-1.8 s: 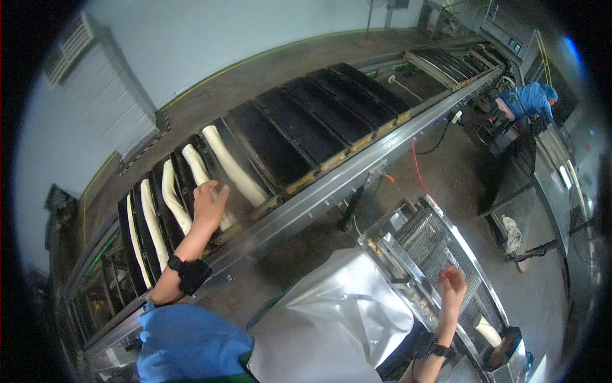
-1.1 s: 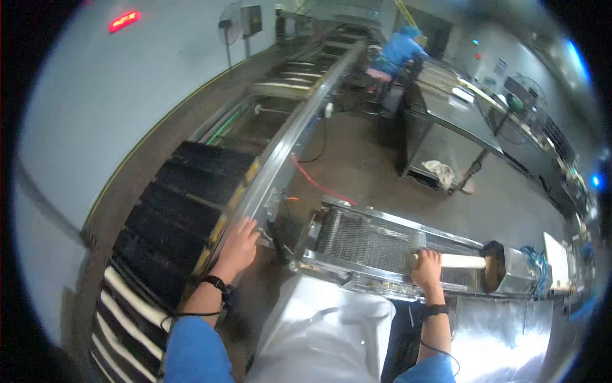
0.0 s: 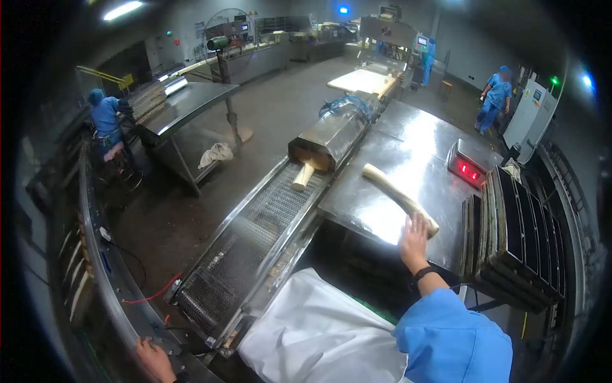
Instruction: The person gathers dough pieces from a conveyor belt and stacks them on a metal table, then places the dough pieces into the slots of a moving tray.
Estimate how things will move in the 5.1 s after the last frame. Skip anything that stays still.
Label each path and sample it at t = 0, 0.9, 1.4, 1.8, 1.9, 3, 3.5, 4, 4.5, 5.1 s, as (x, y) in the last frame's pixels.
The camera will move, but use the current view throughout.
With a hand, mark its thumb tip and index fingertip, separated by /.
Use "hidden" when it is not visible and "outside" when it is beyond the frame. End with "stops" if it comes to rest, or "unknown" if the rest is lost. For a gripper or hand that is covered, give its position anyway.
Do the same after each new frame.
long white dough log: (303, 177) (303, 177) (265, 194) (272, 213) (320, 203) (377, 184) stops
long white dough log: hidden hidden hidden hidden hidden (292, 182) (279, 186) (269, 201) (388, 194) (376, 196)
right hand: (404, 232)/(412, 217) (324, 208)/(333, 191) (247, 243)/(244, 238) (325, 206)/(329, 195) (376, 203)/(382, 197) (297, 204)/(299, 187) (264, 221)/(260, 214) (298, 209)/(295, 194) (413, 216)/(431, 206) (378, 207)/(395, 187)

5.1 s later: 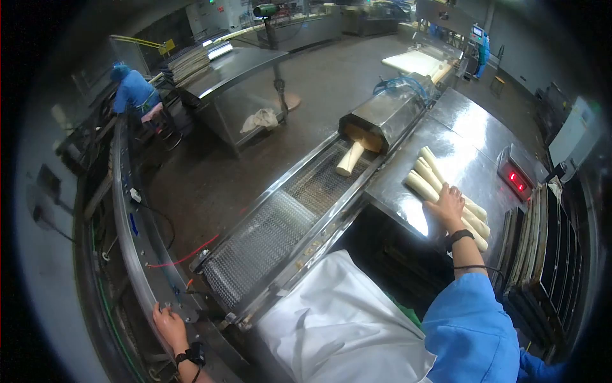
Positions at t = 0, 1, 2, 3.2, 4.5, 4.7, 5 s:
long white dough log: (432, 196) (445, 182) stops
long white dough log: (351, 158) (328, 172) (438, 195) (418, 192) stops
long white dough log: hidden hidden (355, 147) (355, 147) (292, 218) (291, 242) (201, 294)
left hand: (171, 316)/(168, 311) (171, 316)/(169, 312) (171, 316)/(169, 312) (171, 317)/(168, 312) (292, 243)/(280, 230) (282, 274)/(272, 263) (199, 320)/(207, 313)
right hand: (428, 204)/(447, 185) (301, 212)/(298, 207) (471, 218)/(484, 217) (443, 232)/(455, 200) (438, 238)/(437, 206) (436, 234)/(436, 207) (437, 228)/(437, 206)

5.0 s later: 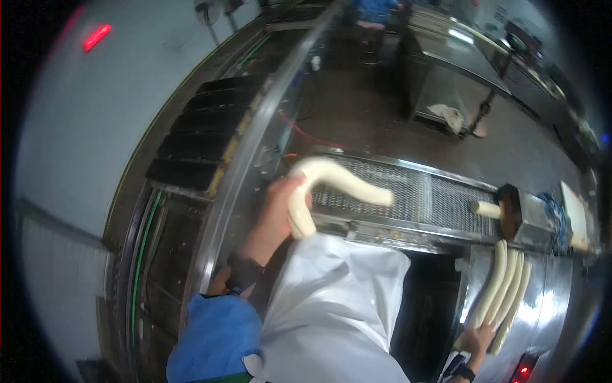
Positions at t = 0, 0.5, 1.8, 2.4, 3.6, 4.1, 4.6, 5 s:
long white dough log: (510, 292) (502, 292) (169, 197) (169, 197) (169, 197) hidden hidden hidden
long white dough log: (502, 290) (494, 289) (156, 228) (156, 228) (156, 228) hidden hidden hidden
long white dough log: (492, 287) (490, 284) (132, 251) (143, 282) (132, 333) hidden hidden hidden
long white dough log: (320, 169) (162, 205) (138, 281) (138, 281) (138, 281) hidden hidden hidden
long white dough log: (486, 209) (486, 209) (419, 196) (241, 138) (148, 263) hidden hidden hidden
long white dough log: hidden hidden hidden hidden (461, 207) (480, 256) (510, 317) (510, 317)
left hand: (299, 182)/(308, 185) (180, 205)/(176, 198) (161, 257)/(146, 250) (157, 286)/(143, 284) (154, 273)/(146, 255) (245, 204)/(249, 188) (249, 178)/(251, 167) (248, 175)/(250, 163)
right hand: (469, 328)/(486, 316) (469, 322)/(479, 307) (384, 202)/(387, 184) (250, 98)/(264, 81) (427, 211)/(426, 194) (497, 296)/(500, 296) (477, 321)/(488, 316) (481, 294)/(497, 294)

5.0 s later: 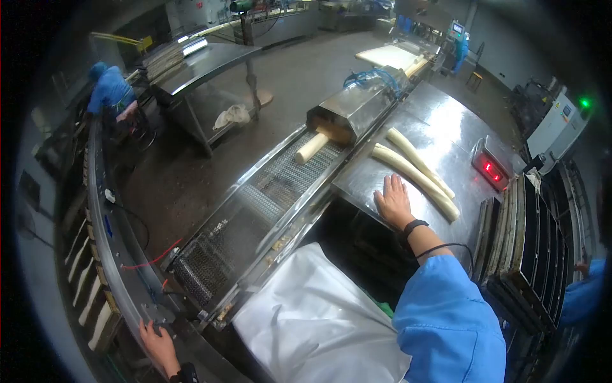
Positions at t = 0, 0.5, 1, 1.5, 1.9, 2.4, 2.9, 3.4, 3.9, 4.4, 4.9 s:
long white dough log: (419, 163) (419, 163) (419, 163) (419, 163) (419, 163) (419, 163) (419, 163) (419, 163) (388, 180) (65, 336) (111, 365)
long white dough log: (419, 178) (419, 178) (419, 178) (419, 178) (419, 178) (419, 178) (419, 178) (419, 178) (370, 186) hidden outside
long white dough log: (312, 147) (312, 147) (280, 172) (274, 182) (367, 182) (411, 173) (388, 173) (388, 173) (364, 200) (85, 339) outside
long white dough log: hidden hidden hidden hidden (319, 137) (319, 137) (319, 137) (319, 137) (319, 137) (319, 137) (237, 220)
left hand: (158, 331)/(149, 323) (158, 331)/(151, 324) (159, 331)/(152, 324) (158, 331)/(151, 324) (159, 332)/(151, 324) (163, 336)/(155, 329) (168, 342)/(159, 335) (169, 340)/(160, 333) stops
right hand: (377, 193)/(389, 177) (357, 189)/(370, 171) (281, 200)/(274, 180) (243, 230)/(234, 227) (431, 188)/(434, 183) (442, 199)/(458, 196) (419, 190)/(433, 167) (412, 226)/(410, 196) (368, 198)/(365, 191) (74, 344)/(59, 312) (206, 268)/(197, 259)

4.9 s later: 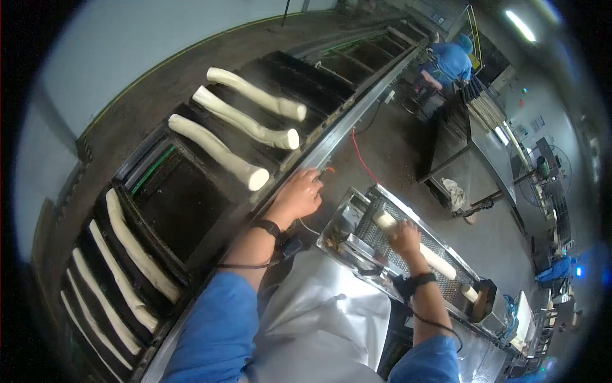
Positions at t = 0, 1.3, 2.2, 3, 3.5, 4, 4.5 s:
long white dough log: (256, 95) (256, 95) (256, 95) (223, 126) hidden hidden hidden
long white dough log: (244, 122) (244, 122) (230, 126) (190, 157) hidden hidden hidden
long white dough log: (216, 150) (197, 168) (197, 171) (197, 171) hidden hidden hidden
long white dough log: (418, 248) (290, 105) (290, 105) (290, 105) hidden hidden hidden
long white dough log: (470, 293) (482, 243) (462, 190) (265, 118) hidden hidden hidden
long white dough log: hidden hidden hidden (486, 188) (486, 188) (488, 182) (486, 235)
left hand: (318, 195)/(319, 185) (224, 194)/(209, 173) (246, 161)/(230, 135) (218, 142)/(204, 141) unknown
right hand: (393, 234)/(398, 224) (448, 232)/(455, 214) (464, 173)/(465, 170) (449, 113)/(438, 99) unknown

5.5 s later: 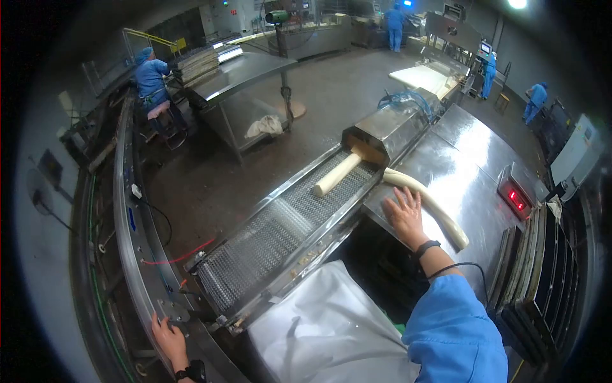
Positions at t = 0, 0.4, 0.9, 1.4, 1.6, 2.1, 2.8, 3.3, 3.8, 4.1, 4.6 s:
long white dough log: (338, 174) (338, 174) (338, 174) (282, 211) (290, 206) (447, 199) (465, 208) stops
long white dough log: hidden hidden hidden (350, 162) (350, 162) (350, 162) (332, 176) (331, 193) (452, 209) stops
right hand: (396, 214)/(391, 197) (412, 201)/(425, 190) (361, 202)/(372, 182) (260, 250)/(256, 245) (287, 230)/(284, 214) (449, 232)/(456, 226) (310, 212)/(300, 199) (369, 211)/(371, 199) (442, 232)/(444, 227) (426, 220)/(426, 213) (419, 213)/(423, 204)

